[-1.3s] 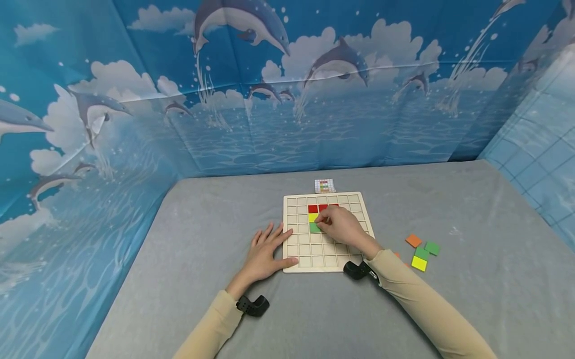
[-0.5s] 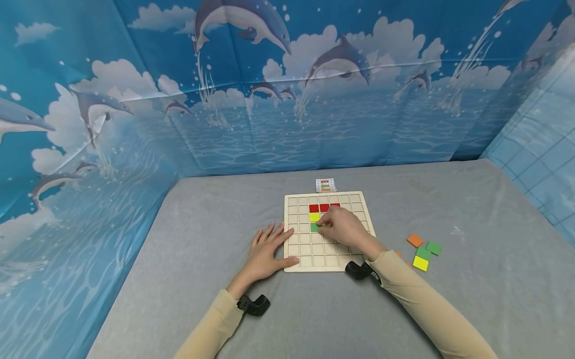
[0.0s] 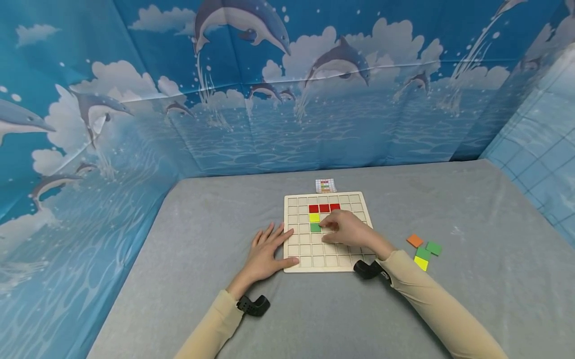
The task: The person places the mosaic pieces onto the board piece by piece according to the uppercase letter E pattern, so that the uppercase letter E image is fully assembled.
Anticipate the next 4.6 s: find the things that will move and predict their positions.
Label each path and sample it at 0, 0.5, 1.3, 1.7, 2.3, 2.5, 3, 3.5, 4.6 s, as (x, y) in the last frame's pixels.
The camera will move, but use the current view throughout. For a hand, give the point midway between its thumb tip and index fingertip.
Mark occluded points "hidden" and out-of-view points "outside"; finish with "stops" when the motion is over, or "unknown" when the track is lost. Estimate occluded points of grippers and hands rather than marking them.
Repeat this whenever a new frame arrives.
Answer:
green square tile: (434, 248) (434, 248) (434, 248) (434, 248) (434, 248) (433, 247) (430, 239) (431, 233) (387, 222)
right hand: (330, 232) (341, 237) (397, 228) (410, 236) (432, 244) (436, 245) (436, 242) (438, 235) (397, 222)

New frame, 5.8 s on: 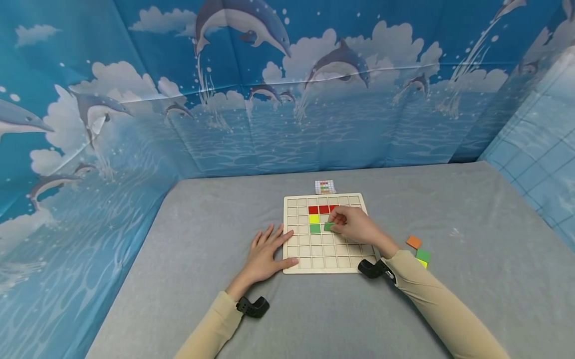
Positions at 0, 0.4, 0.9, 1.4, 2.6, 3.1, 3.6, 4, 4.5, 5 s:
green square tile: (423, 255) (423, 255) (423, 255) (423, 255) (423, 255) (423, 255) (423, 255) (423, 252) (426, 249) (429, 245)
right hand: (340, 227) (337, 226) (336, 227) (336, 227) (345, 235) (385, 230) (419, 244) (427, 254) (431, 252) (433, 249)

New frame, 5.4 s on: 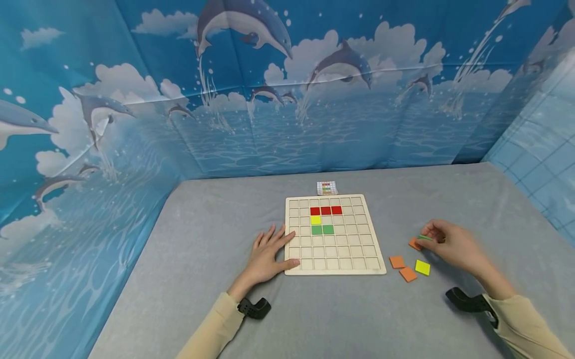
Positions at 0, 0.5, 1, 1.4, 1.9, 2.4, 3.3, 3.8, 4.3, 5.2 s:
green square tile: (423, 237) (373, 237) (344, 232) (339, 229) stops
right hand: (427, 241) (382, 236) (353, 231) (349, 228) (350, 228) (349, 228) (351, 233) (363, 236) (393, 232) (427, 259)

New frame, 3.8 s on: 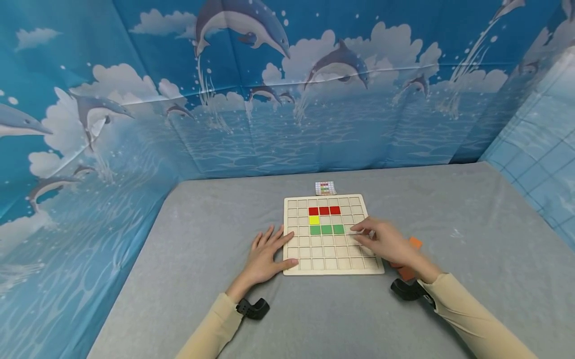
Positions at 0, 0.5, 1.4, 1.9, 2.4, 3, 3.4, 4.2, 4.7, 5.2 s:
yellow square tile: (423, 265) (423, 265) (423, 265) (422, 265) (423, 260) (416, 248) (387, 244) (331, 239) (317, 241) (316, 240)
right hand: (362, 235) (391, 231) (426, 257) (429, 264) (428, 264) (420, 252) (396, 246) (342, 240) (327, 241) (328, 240)

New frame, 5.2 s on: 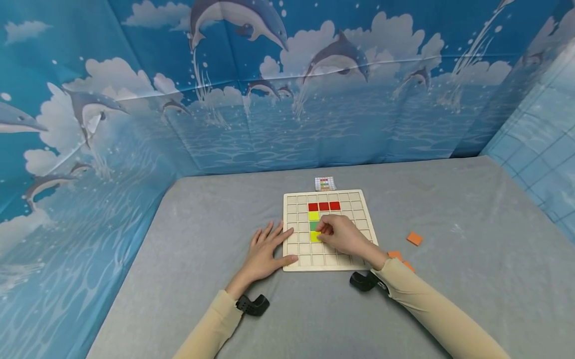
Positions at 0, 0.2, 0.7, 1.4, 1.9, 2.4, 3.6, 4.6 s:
orange square tile: (395, 255) (395, 255) (395, 255) (395, 255) (395, 255) (395, 255) (394, 253) (359, 245)
right hand: (327, 237) (327, 238) (327, 238) (331, 249) (360, 249) (389, 260) (400, 256) (367, 248)

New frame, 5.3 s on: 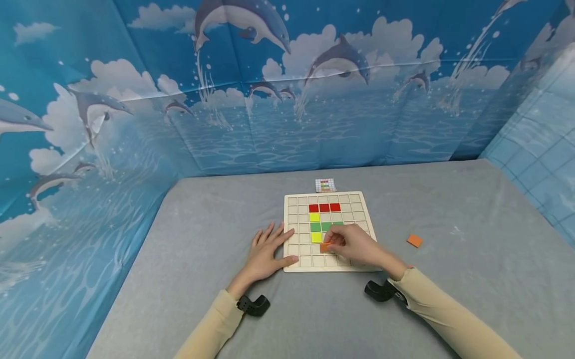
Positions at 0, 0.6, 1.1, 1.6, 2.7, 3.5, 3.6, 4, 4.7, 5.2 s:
right hand: (335, 247) (327, 245) (327, 247) (328, 250) (347, 262) (384, 260) (388, 263) (402, 273) (414, 273) (411, 266)

